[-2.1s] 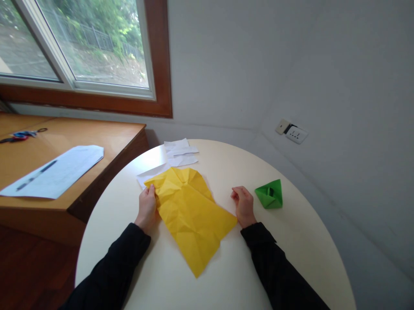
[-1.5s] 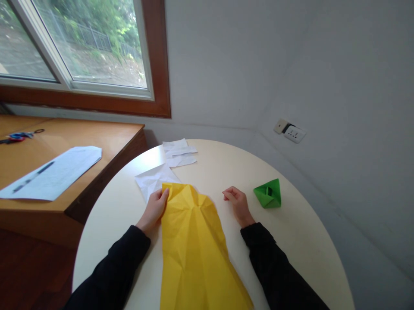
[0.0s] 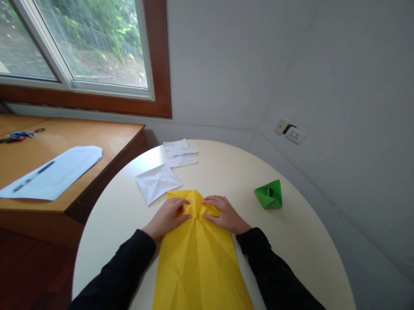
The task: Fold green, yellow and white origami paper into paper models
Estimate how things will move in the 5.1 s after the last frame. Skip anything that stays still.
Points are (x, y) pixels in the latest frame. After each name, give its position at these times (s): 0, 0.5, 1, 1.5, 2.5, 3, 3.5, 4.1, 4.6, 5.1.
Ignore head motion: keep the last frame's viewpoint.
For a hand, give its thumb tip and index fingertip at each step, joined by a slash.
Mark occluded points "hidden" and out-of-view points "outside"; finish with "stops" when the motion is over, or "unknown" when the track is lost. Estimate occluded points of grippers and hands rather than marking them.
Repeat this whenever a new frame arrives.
yellow origami paper: (197, 250) (197, 248) (198, 248) (196, 241) (209, 240) (209, 239) (213, 232) (209, 219) (192, 193) (176, 178)
left hand: (189, 214)/(189, 206) (188, 214)/(190, 209) (188, 214)/(190, 210) (194, 221)/(198, 205) (185, 213)/(195, 204) (185, 209)/(191, 200) (188, 202)/(190, 196) (185, 200)/(194, 201) (166, 185)/(173, 180) (154, 182)/(158, 173)
right hand: (204, 215)/(202, 204) (216, 199)/(214, 188) (218, 204)/(207, 202) (205, 214)/(203, 199) (211, 213)/(216, 187) (217, 206)/(216, 204) (226, 200)/(225, 198) (233, 191)/(230, 185) stops

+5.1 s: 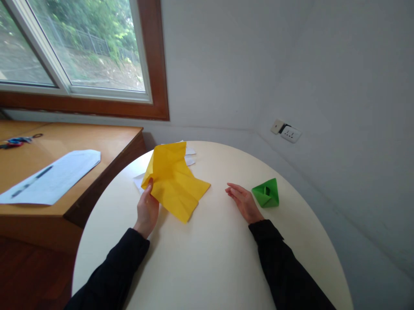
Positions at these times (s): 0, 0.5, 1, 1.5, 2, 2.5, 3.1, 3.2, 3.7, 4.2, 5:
yellow origami paper: (173, 179) (167, 178) (164, 176) (161, 175) (161, 177) stops
left hand: (152, 183)/(155, 174) (149, 184)/(150, 176) (148, 185)/(148, 176) (146, 185)/(144, 175) (147, 185)/(144, 177) (146, 188)/(143, 182) (154, 189)/(151, 190) (160, 190)/(158, 192) (166, 195)/(164, 197) (165, 197)/(163, 198) (161, 200)/(158, 200)
right hand: (231, 189)/(228, 185) (231, 189)/(227, 185) (231, 189)/(227, 185) (231, 189)/(227, 185) (231, 189)/(228, 185) (230, 189)/(227, 185) (230, 189)/(227, 185) (230, 190)/(226, 186) (227, 198)/(226, 197) (263, 198)/(276, 189) (259, 201)/(260, 200)

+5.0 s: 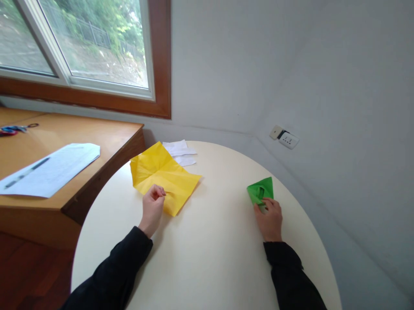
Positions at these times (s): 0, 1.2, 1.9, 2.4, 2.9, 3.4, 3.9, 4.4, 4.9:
green origami paper: (261, 193) (203, 207) (197, 213) (207, 226) (204, 221) (202, 224) (198, 230) (196, 223) (199, 223)
left hand: (164, 198)/(161, 198) (188, 200)/(185, 184) (188, 199)/(194, 196) (198, 220)/(208, 213) (196, 214)/(201, 217) (196, 213)/(200, 197) (196, 213)/(196, 209) (192, 203)/(187, 205) (197, 209)/(189, 207)
right hand: (257, 203)/(258, 202) (211, 227)/(205, 225) (213, 229)/(203, 223) (211, 221)/(219, 230) (216, 218)/(216, 214) (214, 226)/(212, 229) (210, 229)/(205, 233) (211, 229)/(210, 228) (209, 223)/(214, 218)

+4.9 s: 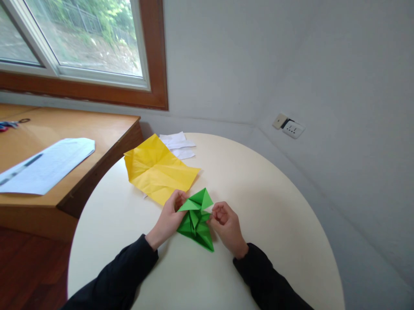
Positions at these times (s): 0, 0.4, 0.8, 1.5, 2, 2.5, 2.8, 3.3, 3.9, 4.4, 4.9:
green origami paper: (197, 219) (198, 215) (194, 200) (192, 198) (189, 191) (190, 186) (194, 187) (200, 187) (197, 187) stops
left hand: (195, 204)/(187, 202) (186, 195)/(186, 195) (178, 188)/(181, 186) (176, 186)/(176, 182) (173, 184)/(171, 176) (185, 193)/(183, 183) (193, 200)/(194, 191) (194, 202)/(198, 194) (191, 201)/(195, 195) (192, 202)/(196, 196) (190, 204)/(195, 204)
right hand: (208, 218)/(213, 213) (217, 211)/(223, 203) (220, 210)/(225, 204) (218, 206)/(224, 196) (206, 219)/(207, 199) (213, 211)/(210, 207) (214, 210)/(211, 204) (208, 214)/(209, 199) (211, 214)/(221, 193) (209, 215)/(208, 213) (213, 214)/(209, 216)

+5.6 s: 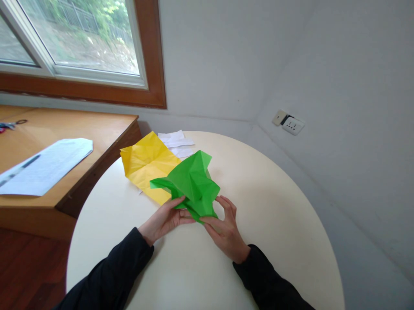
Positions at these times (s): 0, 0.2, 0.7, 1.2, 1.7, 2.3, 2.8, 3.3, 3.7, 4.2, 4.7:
green origami paper: (191, 185) (193, 189) (195, 187) (196, 192) (209, 191) (206, 177) (143, 167) (149, 167) (152, 168) (153, 174) (153, 174)
left hand: (187, 198)/(193, 196) (188, 209)/(191, 198) (188, 212)/(192, 197) (186, 213)/(190, 197) (186, 214)/(190, 198) (177, 198)/(179, 189) (157, 183)/(151, 169) (161, 184)/(163, 177) (171, 186)/(178, 188) (187, 201)/(185, 203) (190, 219)/(183, 214)
right hand: (208, 218)/(200, 221) (207, 220)/(201, 214) (219, 204)/(217, 194) (230, 198)/(230, 189) (248, 191)/(248, 186) (249, 188)/(251, 187) (247, 189)/(250, 187) (247, 189)/(248, 187) (246, 190)/(248, 187) (242, 191)/(246, 194) (236, 194)/(244, 199)

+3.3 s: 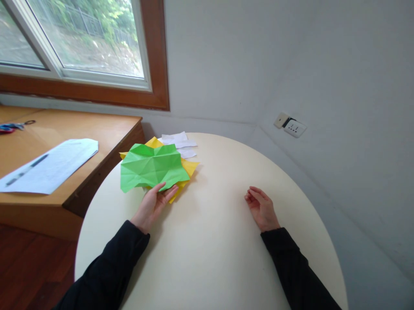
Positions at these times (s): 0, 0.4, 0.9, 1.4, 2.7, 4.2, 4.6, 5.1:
left hand: (166, 184)/(167, 178) (175, 186)/(182, 188) (191, 201)/(189, 202) (195, 218)/(187, 214) (207, 226)/(211, 210) (209, 228)/(210, 207) (209, 228)/(211, 207) (208, 224)/(210, 208)
right hand: (249, 190)/(251, 188) (249, 191)/(251, 189) (245, 192)/(249, 195) (239, 194)/(247, 200) (221, 217)/(217, 205) (216, 227)/(210, 207) stops

